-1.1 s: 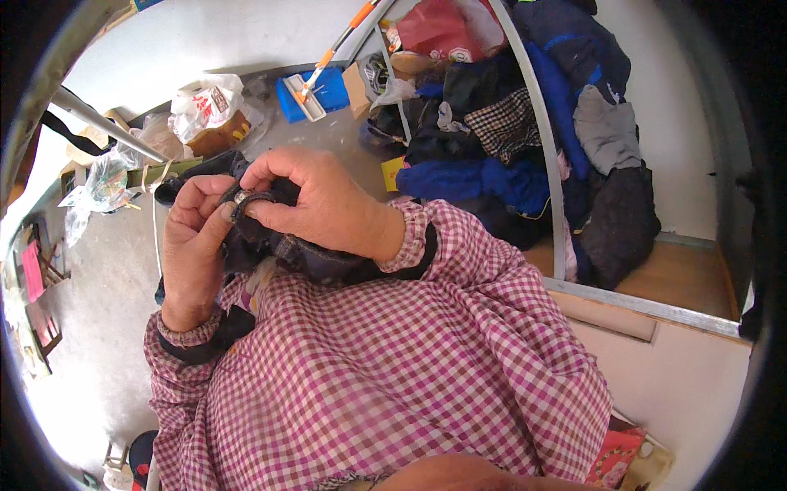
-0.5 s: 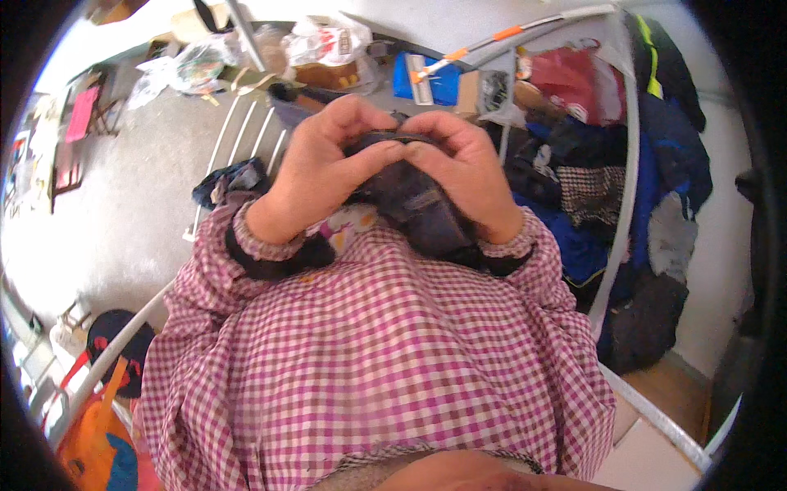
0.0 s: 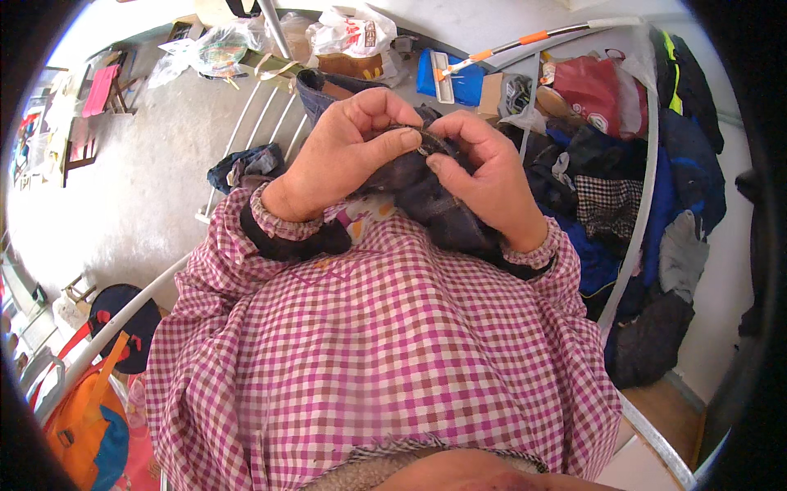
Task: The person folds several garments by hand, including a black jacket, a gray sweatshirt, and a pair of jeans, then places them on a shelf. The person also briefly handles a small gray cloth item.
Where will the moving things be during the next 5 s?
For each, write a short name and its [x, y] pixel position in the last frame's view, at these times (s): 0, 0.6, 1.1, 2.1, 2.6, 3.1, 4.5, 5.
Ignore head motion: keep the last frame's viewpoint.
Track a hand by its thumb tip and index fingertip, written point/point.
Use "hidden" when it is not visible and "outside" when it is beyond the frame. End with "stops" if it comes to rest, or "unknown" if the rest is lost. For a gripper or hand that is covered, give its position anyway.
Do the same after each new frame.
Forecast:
dark blue jeans: [412, 196] [418, 199] [413, 201] [346, 129] [338, 123] [349, 174] [338, 102] [338, 121]
left hand: [414, 140]/[417, 127] [421, 153]/[423, 151] [415, 147]/[410, 146] [217, 133]/[223, 82] [156, 170]/[177, 115] [199, 264]/[217, 205] [189, 180]/[191, 155] [280, 180]/[277, 152]
right hand: [431, 163]/[429, 134] [447, 165]/[440, 151] [420, 168]/[423, 155] [503, 117]/[495, 82] [544, 116]/[531, 89] [536, 191]/[519, 164] [527, 126]/[518, 98] [524, 90]/[492, 46]

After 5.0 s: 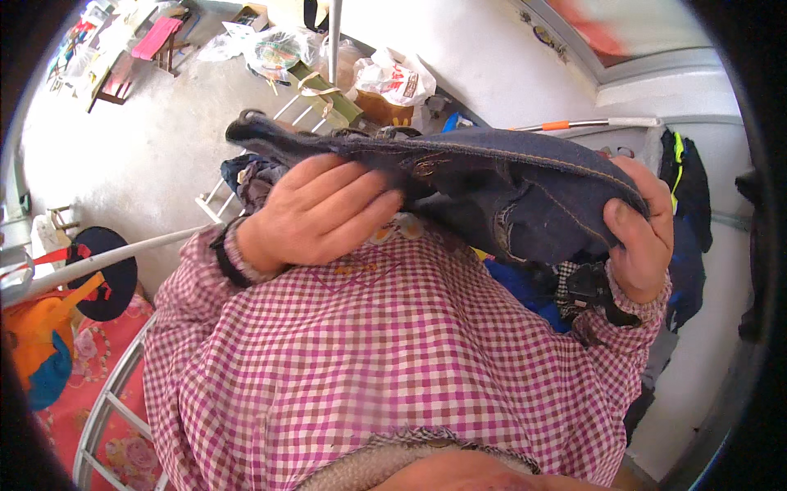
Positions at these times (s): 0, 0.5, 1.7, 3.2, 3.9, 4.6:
dark blue jeans: [461, 182] [458, 178] [426, 185] [479, 100] [465, 90] [404, 99]
left hand: [367, 206]/[383, 181] [394, 176]/[377, 156] [383, 198]/[391, 185] [448, 185]/[459, 101] [429, 23]/outside [327, 86]/outside
right hand: [602, 211]/[588, 171] [625, 256]/[604, 222] [449, 237]/[450, 143] [544, 58]/[540, 39] [537, 145]/[563, 95] [462, 124]/[496, 81]

